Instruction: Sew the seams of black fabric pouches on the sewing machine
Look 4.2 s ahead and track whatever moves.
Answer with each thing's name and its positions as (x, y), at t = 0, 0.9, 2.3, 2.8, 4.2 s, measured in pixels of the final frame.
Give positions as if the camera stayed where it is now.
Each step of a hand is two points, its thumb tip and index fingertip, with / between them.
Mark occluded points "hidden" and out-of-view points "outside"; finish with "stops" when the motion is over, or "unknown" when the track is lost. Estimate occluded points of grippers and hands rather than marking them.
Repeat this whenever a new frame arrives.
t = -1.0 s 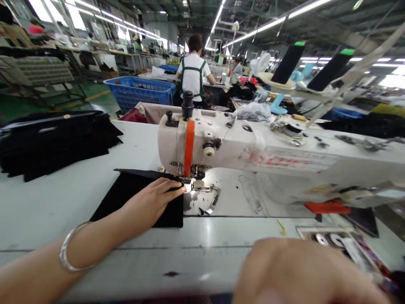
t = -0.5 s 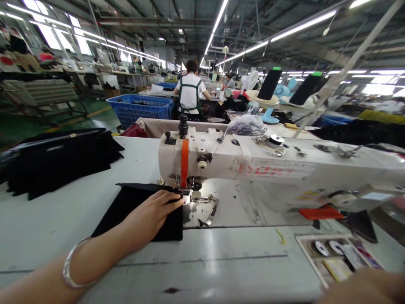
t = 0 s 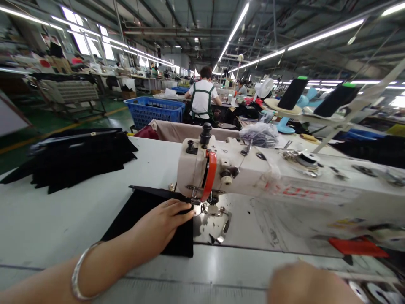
metal thread snips: hidden (206, 221) (226, 203) (226, 201) (217, 256)
left hand: (172, 223)/(196, 216) (176, 221)/(197, 212) (174, 224)/(196, 216) (175, 222)/(197, 215) (185, 236)/(193, 220)
right hand: (223, 258)/(214, 252) (209, 216)/(207, 215) (222, 197)/(221, 202) (222, 197)/(221, 203) (208, 246)/(196, 245)

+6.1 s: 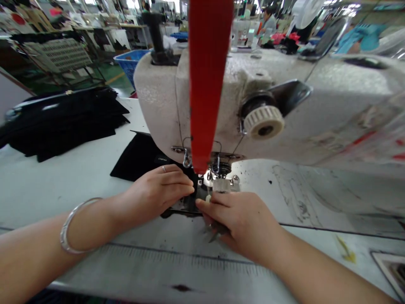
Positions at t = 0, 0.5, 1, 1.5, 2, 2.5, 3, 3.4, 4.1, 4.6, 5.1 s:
black fabric zipper pouch: (151, 162) (148, 163) (148, 162) (148, 162) (149, 158) (151, 151) (146, 155) (142, 151) (145, 242) (160, 229) (147, 210)
metal thread snips: (217, 231) (219, 229) (213, 228) (217, 232) (210, 221) (207, 210) (208, 210) (208, 212) (204, 220) (212, 219) (209, 248)
left hand: (187, 192)/(194, 195) (187, 192)/(194, 195) (186, 190)/(193, 190) (183, 196)/(193, 197) (183, 191)/(193, 191) (187, 176)/(195, 180) (187, 171)/(193, 179) (171, 176)/(184, 176) (175, 193)/(187, 195) (151, 202)/(135, 191) unknown
right hand: (215, 220)/(197, 203) (221, 221)/(200, 204) (217, 219)/(196, 202) (218, 222)/(197, 204) (212, 212)/(196, 193) (211, 203)/(198, 185) (212, 202)/(198, 185) (213, 207)/(198, 189) (206, 213)/(190, 193) (216, 218)/(199, 208) (202, 202)/(193, 203)

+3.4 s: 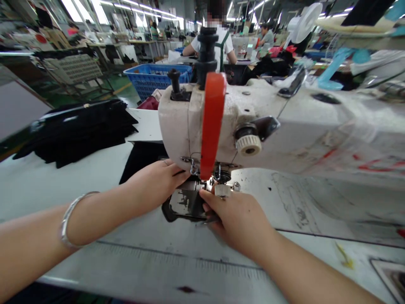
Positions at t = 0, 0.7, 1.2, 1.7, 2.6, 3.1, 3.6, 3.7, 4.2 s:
black fabric zipper pouch: (151, 159) (154, 242) (166, 232) (156, 213) (165, 224) (164, 223) (168, 215) (169, 218) (167, 223)
metal thread snips: (211, 217) (207, 224) (215, 224) (212, 251) outside (207, 256) outside outside outside
left hand: (176, 181)/(188, 182) (181, 197)/(191, 200) (158, 206)/(144, 195) unknown
right hand: (215, 212)/(202, 195) (208, 218)/(194, 198) (219, 223)/(202, 213) (205, 206)/(197, 207) (199, 289)/(190, 286) (218, 246)/(193, 210) (208, 290)/(196, 285) (206, 303)/(199, 299) outside/(198, 297)

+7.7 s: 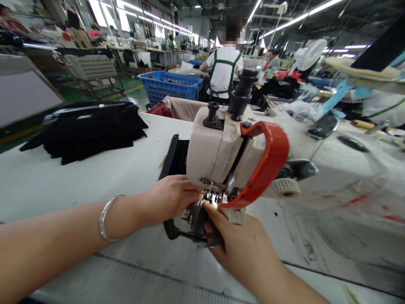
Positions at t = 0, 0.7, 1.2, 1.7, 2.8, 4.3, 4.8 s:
black fabric zipper pouch: (177, 165) (161, 175) (149, 200) (155, 221) (157, 222) (163, 185) (163, 182)
metal thread snips: (213, 241) (214, 242) (214, 247) (216, 257) (225, 271) (216, 246) (218, 246)
left hand: (199, 199)/(202, 199) (195, 209)/(195, 209) (190, 206)/(200, 208) (190, 219)/(205, 211) (188, 261)/(209, 237) (201, 219)/(207, 215) (202, 213)/(205, 214)
right hand: (218, 228)/(208, 208) (217, 229)/(205, 208) (219, 235)/(204, 211) (222, 252)/(199, 220) (233, 262)/(203, 234) (222, 230)/(210, 222) (217, 223)/(206, 216)

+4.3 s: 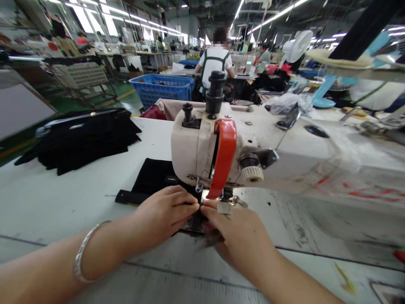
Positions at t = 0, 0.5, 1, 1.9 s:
black fabric zipper pouch: (158, 186) (158, 184) (159, 175) (158, 176)
metal thread snips: (213, 239) (214, 239) (215, 220) (215, 215)
left hand: (195, 215)/(202, 211) (196, 209)/(200, 210) (196, 197)/(199, 202) (196, 194)/(200, 199)
right hand: (218, 224)/(206, 217) (212, 218)/(202, 213) (216, 206)/(203, 200) (215, 206)/(207, 200)

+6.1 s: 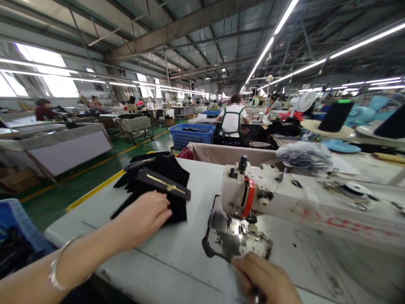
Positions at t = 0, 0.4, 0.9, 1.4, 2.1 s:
black fabric zipper pouch: (163, 189) (192, 251) outside outside outside
metal thread snips: (257, 295) outside outside outside outside
left hand: (169, 209)/(168, 208) (198, 253)/(205, 232) (193, 299)/(204, 266) outside/(195, 287) outside/(195, 295)
right hand: (245, 280)/(230, 265) (223, 299)/(210, 275) outside outside outside

